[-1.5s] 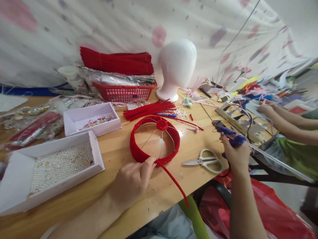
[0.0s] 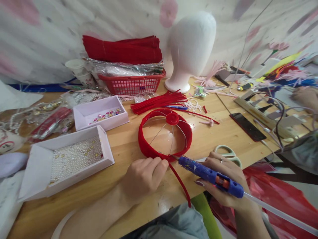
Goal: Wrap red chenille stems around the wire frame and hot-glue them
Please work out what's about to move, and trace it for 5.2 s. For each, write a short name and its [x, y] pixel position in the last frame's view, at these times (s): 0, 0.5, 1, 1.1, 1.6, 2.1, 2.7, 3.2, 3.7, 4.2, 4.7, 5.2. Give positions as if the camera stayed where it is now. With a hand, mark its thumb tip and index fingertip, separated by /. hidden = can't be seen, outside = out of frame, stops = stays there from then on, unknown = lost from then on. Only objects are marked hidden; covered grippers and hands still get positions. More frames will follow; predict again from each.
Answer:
blue hot glue gun: [213, 177] [212, 177] [235, 171] [236, 167] [229, 170] [228, 171] [227, 173] [226, 170] [250, 135] stops
red chenille stem: [181, 182] [182, 183] [182, 181] [183, 182] [183, 182] [183, 181] [184, 182] [183, 184] [187, 184] [191, 180] [180, 160] [184, 154]
right hand: [196, 177]/[200, 173] [197, 176]/[200, 172] [224, 178]/[210, 166] [226, 171]/[214, 168] [219, 171]/[213, 169] [221, 176]/[210, 171] [217, 175]/[214, 175] [215, 171]/[212, 168] [240, 129]/[233, 139] [212, 183]/[215, 166] [201, 170]/[186, 166] [201, 157]/[186, 155]

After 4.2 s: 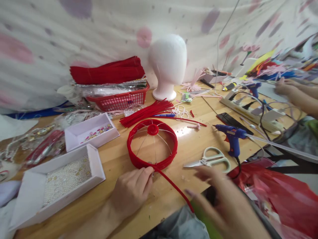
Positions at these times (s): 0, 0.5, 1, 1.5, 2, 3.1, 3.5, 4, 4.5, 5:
red-wrapped round wire frame: [152, 143] [151, 144] [151, 144] [151, 145] [152, 144] [152, 140] [151, 139] [155, 139] [159, 139] [158, 139]
red chenille stem: [175, 187] [164, 168] [168, 162] [172, 158] [174, 150] [169, 151] [168, 150] [170, 152] stops
left hand: [149, 174]/[153, 173] [147, 173]/[152, 171] [147, 174]/[152, 171] [147, 169]/[148, 160] [144, 169]/[147, 161] [134, 159]/[140, 147] [133, 160]/[142, 148] [120, 140]/[121, 135] [140, 120]/[136, 121] [136, 113]/[138, 114]
right hand: [194, 187]/[196, 170] [184, 176]/[170, 173] [184, 162]/[170, 162] [191, 160]/[172, 161] [189, 152]/[173, 147] [178, 149]/[169, 149] [176, 147]/[167, 149] [178, 148]/[167, 150] [180, 152]/[168, 150] [180, 151]/[168, 149]

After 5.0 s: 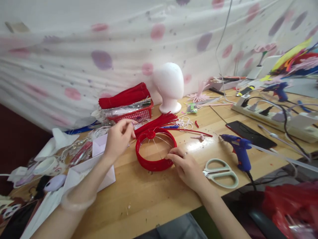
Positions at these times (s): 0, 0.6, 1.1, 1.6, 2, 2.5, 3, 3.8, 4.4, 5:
red-wrapped round wire frame: [156, 149] [155, 151] [153, 150] [154, 152] [155, 152] [154, 153] stops
pale-handled scissors: [217, 173] [217, 173] [209, 172] [206, 180] outside [186, 210] [180, 205] [179, 209] [179, 208] [177, 194]
red chenille stem: [168, 161] [170, 161] [181, 154] [180, 155] [180, 157] [180, 158] [180, 156] [182, 155] [183, 159] [182, 156]
left hand: [136, 128]/[139, 128] [154, 163]/[156, 160] [154, 163]/[155, 162] [155, 162]/[155, 160] [154, 163]/[154, 159] [154, 163]/[154, 160] [154, 164]/[155, 161] [155, 165]/[156, 162] [155, 166]/[156, 163] [154, 167]/[156, 165]
right hand: [177, 160]/[164, 158] [175, 159]/[164, 158] [232, 178]/[212, 166] [226, 186]/[214, 183] outside/[201, 227] [186, 203]/[177, 208] [175, 200]/[172, 202] [171, 210]/[174, 204] [166, 212]/[180, 207] [165, 195]/[177, 193]

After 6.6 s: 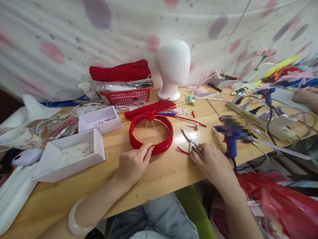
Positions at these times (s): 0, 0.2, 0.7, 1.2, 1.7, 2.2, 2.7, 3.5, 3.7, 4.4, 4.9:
pale-handled scissors: [194, 147] [195, 147] [213, 143] [177, 182] [172, 174] [170, 172] [168, 166] [198, 149] [191, 144] [194, 144] [194, 144]
right hand: [194, 150]/[197, 152] [198, 152]/[201, 152] [210, 148]/[213, 149] [165, 179]/[177, 180] [160, 175]/[177, 175] [157, 172]/[171, 173] [156, 164]/[170, 167] [190, 146]/[203, 149] [192, 144]/[197, 144] [201, 166]/[194, 156] [168, 136]/[163, 127]

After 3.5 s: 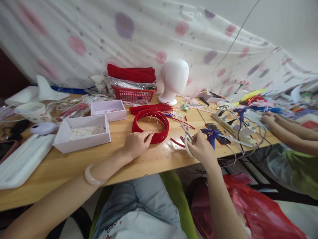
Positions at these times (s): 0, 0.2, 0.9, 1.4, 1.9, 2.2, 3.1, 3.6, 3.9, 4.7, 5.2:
left hand: [150, 135]/[152, 134] [150, 135]/[152, 135] [152, 135]/[154, 135] [153, 137]/[155, 133] [153, 137]/[156, 132] [151, 135]/[154, 131] [168, 138]/[168, 126] [186, 137]/[193, 146] unknown
right hand: [183, 138]/[192, 141] [184, 139]/[187, 139] [190, 148]/[185, 143] [167, 128]/[164, 120] [169, 131]/[166, 120] [169, 133]/[166, 123] [203, 124]/[189, 130] [196, 149]/[196, 166] [175, 153]/[185, 167] [175, 158]/[183, 133] [202, 121]/[196, 118]

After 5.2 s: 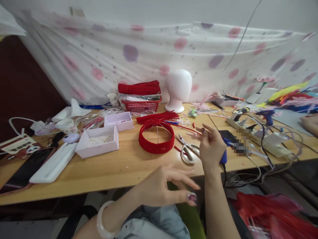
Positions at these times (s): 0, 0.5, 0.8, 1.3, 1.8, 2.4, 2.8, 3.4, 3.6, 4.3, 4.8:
left hand: [191, 186]/[199, 174] [153, 145]/[154, 142] [152, 146]/[153, 144] [152, 144]/[152, 146] [151, 145]/[153, 142] [148, 153]/[148, 140] [150, 155]/[149, 140] [150, 158]/[154, 144] [150, 157]/[153, 143] [151, 155]/[154, 146] [148, 157]/[151, 146]
right hand: [202, 129]/[198, 125] [172, 136]/[168, 134] [171, 138]/[167, 141] [171, 139]/[166, 140] stops

